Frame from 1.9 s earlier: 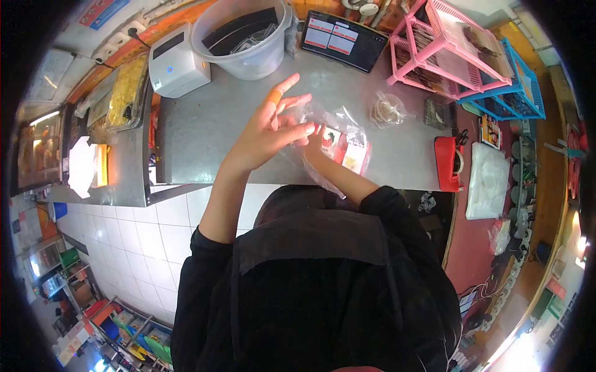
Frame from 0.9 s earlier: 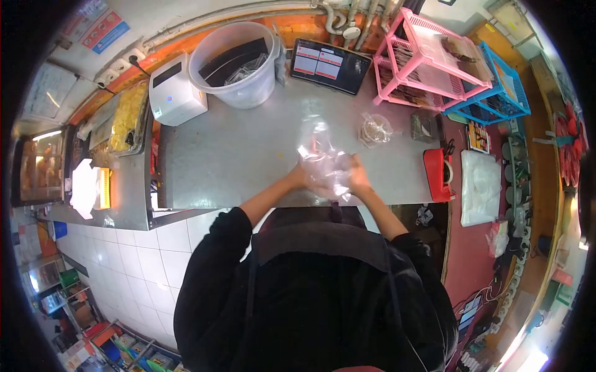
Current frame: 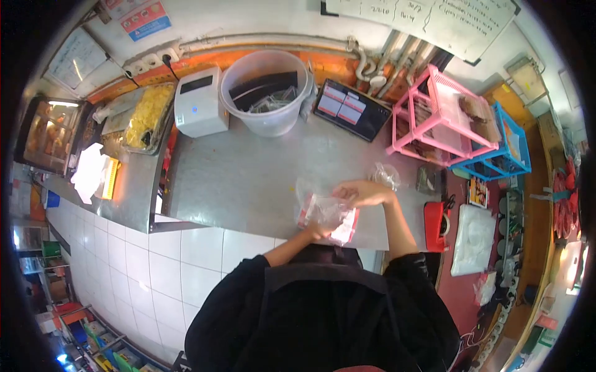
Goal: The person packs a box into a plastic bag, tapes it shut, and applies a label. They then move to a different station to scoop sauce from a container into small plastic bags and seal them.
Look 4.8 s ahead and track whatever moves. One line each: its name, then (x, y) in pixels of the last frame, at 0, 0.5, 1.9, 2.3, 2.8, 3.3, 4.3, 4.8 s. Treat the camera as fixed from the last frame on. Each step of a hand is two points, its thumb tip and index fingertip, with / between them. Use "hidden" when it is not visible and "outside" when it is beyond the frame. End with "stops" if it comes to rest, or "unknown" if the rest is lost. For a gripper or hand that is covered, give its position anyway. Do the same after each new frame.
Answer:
red and white food box: (330, 219) (316, 228) (363, 224) (453, 274) (476, 284) (462, 295) hidden hidden
clear plastic carrier bag: (325, 212) (316, 228) (336, 208) (460, 250) (473, 296) (467, 302) hidden hidden
left hand: (342, 220)/(346, 208) (324, 230)/(326, 219) (348, 195)/(362, 199) (472, 234)/(463, 241) (470, 297)/(478, 288) (459, 302)/(468, 297) unknown
right hand: (340, 199)/(334, 188) (316, 143)/(328, 111) (396, 219)/(356, 202) (449, 282)/(477, 265) (474, 308)/(480, 304) (475, 309)/(470, 307) (427, 182)/(426, 179) (432, 177)/(433, 177)

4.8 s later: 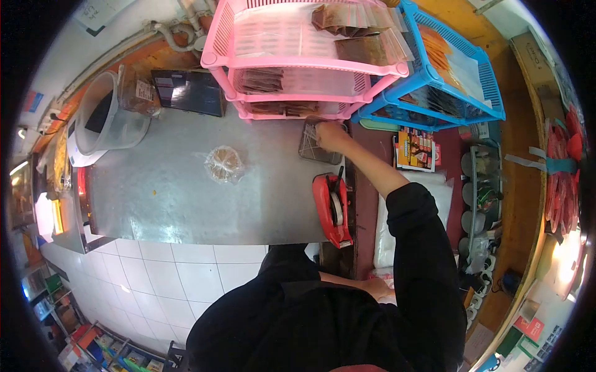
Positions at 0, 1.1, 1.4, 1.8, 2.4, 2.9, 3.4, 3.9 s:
red and white food box: hidden (376, 288) (379, 301) (388, 303) (392, 307) (386, 301) stops
clear plastic carrier bag: hidden (376, 290) (376, 304) (378, 306) (385, 308) (399, 301) (397, 293) (399, 295)
thin twist tie: hidden (328, 135) (376, 187) (411, 311) (399, 307) (389, 304) stops
right hand: (320, 140)/(322, 140) (335, 140)/(338, 140) (387, 200)/(388, 192) (410, 313)/(411, 311) (385, 312)/(386, 308) (390, 308)/(389, 303) (389, 303)/(389, 301) (389, 303)/(389, 301)

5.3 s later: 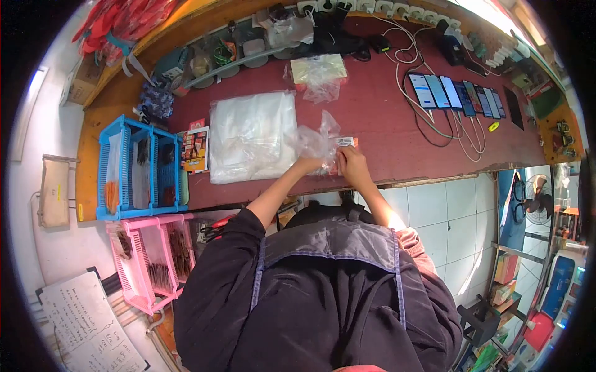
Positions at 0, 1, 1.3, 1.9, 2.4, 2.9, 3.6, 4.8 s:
red and white food box: (333, 156) (335, 153) (334, 154) (352, 155) (424, 144) (428, 142) (425, 140) (414, 145)
clear plastic carrier bag: (322, 147) (322, 151) (320, 151) (354, 167) (423, 153) (425, 151) (419, 153) (410, 147)
thin twist tie: (336, 152) (330, 164) (329, 165) hidden hidden hidden hidden hidden
white printed receipt: hidden hidden hidden hidden hidden (523, 53) (422, 143) (432, 146)
left hand: (328, 159)/(328, 145) (332, 158)/(323, 151) (335, 161)/(327, 153) (358, 172)/(360, 142) (424, 163)/(430, 136) (418, 175)/(425, 150) (428, 146)/(426, 138) (432, 160)/(427, 128)
right hand: (339, 153)/(340, 151) (338, 167)/(335, 164) (336, 171)/(334, 167) (403, 192)/(403, 190) (478, 151)/(479, 145) (521, 51)/(518, 51) (428, 141)/(427, 145) (481, 98)/(481, 97)

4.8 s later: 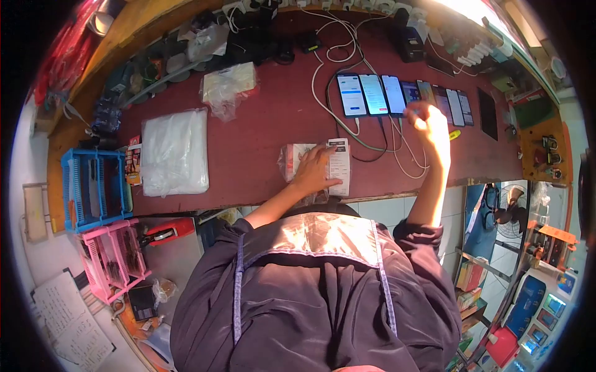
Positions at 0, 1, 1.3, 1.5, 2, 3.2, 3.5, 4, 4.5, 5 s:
clear plastic carrier bag: (308, 169) (312, 155) (311, 157) (311, 159) hidden hidden (307, 165) stops
white printed receipt: (339, 167) (338, 150) (338, 152) (339, 156) hidden hidden (338, 165) (338, 167) (338, 165) (326, 165)
piece of clear tape: hidden hidden hidden hidden outside outside (378, 83) (331, 148) hidden hidden
left hand: (339, 183)/(334, 147) (344, 171)/(338, 138) (342, 175)/(337, 141) (339, 177)/(333, 143) unknown
right hand: (407, 110)/(412, 108) outside outside outside outside outside (386, 79)/(389, 81) (333, 148)/(347, 150) (342, 152)/(357, 159) (341, 153)/(340, 154)

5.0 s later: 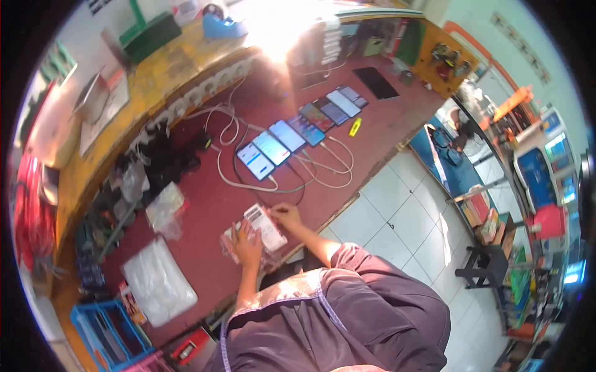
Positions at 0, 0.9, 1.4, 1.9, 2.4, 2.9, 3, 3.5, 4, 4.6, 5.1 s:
left hand: (260, 233)/(248, 224) (441, 322)/(456, 326) outside outside outside unknown
right hand: (270, 211)/(271, 213) (383, 340)/(383, 333) outside outside outside unknown

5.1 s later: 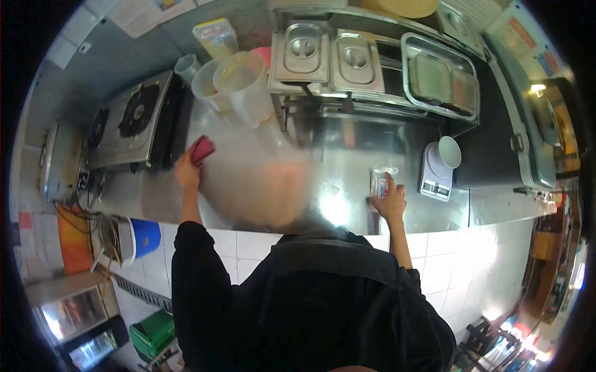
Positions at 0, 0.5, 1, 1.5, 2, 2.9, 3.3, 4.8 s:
red cloth: (200, 151) (180, 167) stops
pack of small plastic bags: (382, 186) (412, 187) stops
steel sauce container: (458, 28) (458, 28) (458, 28) (450, 22) (501, 33) (379, 181) stops
steel container lid: (458, 25) (458, 25) (458, 25) (452, 20) (509, 20) (383, 180) (384, 182) (297, 178)
left hand: (199, 165)/(186, 148) (220, 121)/(199, 109) outside (455, 19)/(426, 2) unknown
right hand: (374, 200)/(389, 174) (409, 169)/(421, 146) (485, 36)/(486, 38) (460, 29)/(462, 33) (505, 25)/(503, 28) (397, 183)/(409, 172) (427, 197)/(436, 192) (421, 227)/(428, 216)

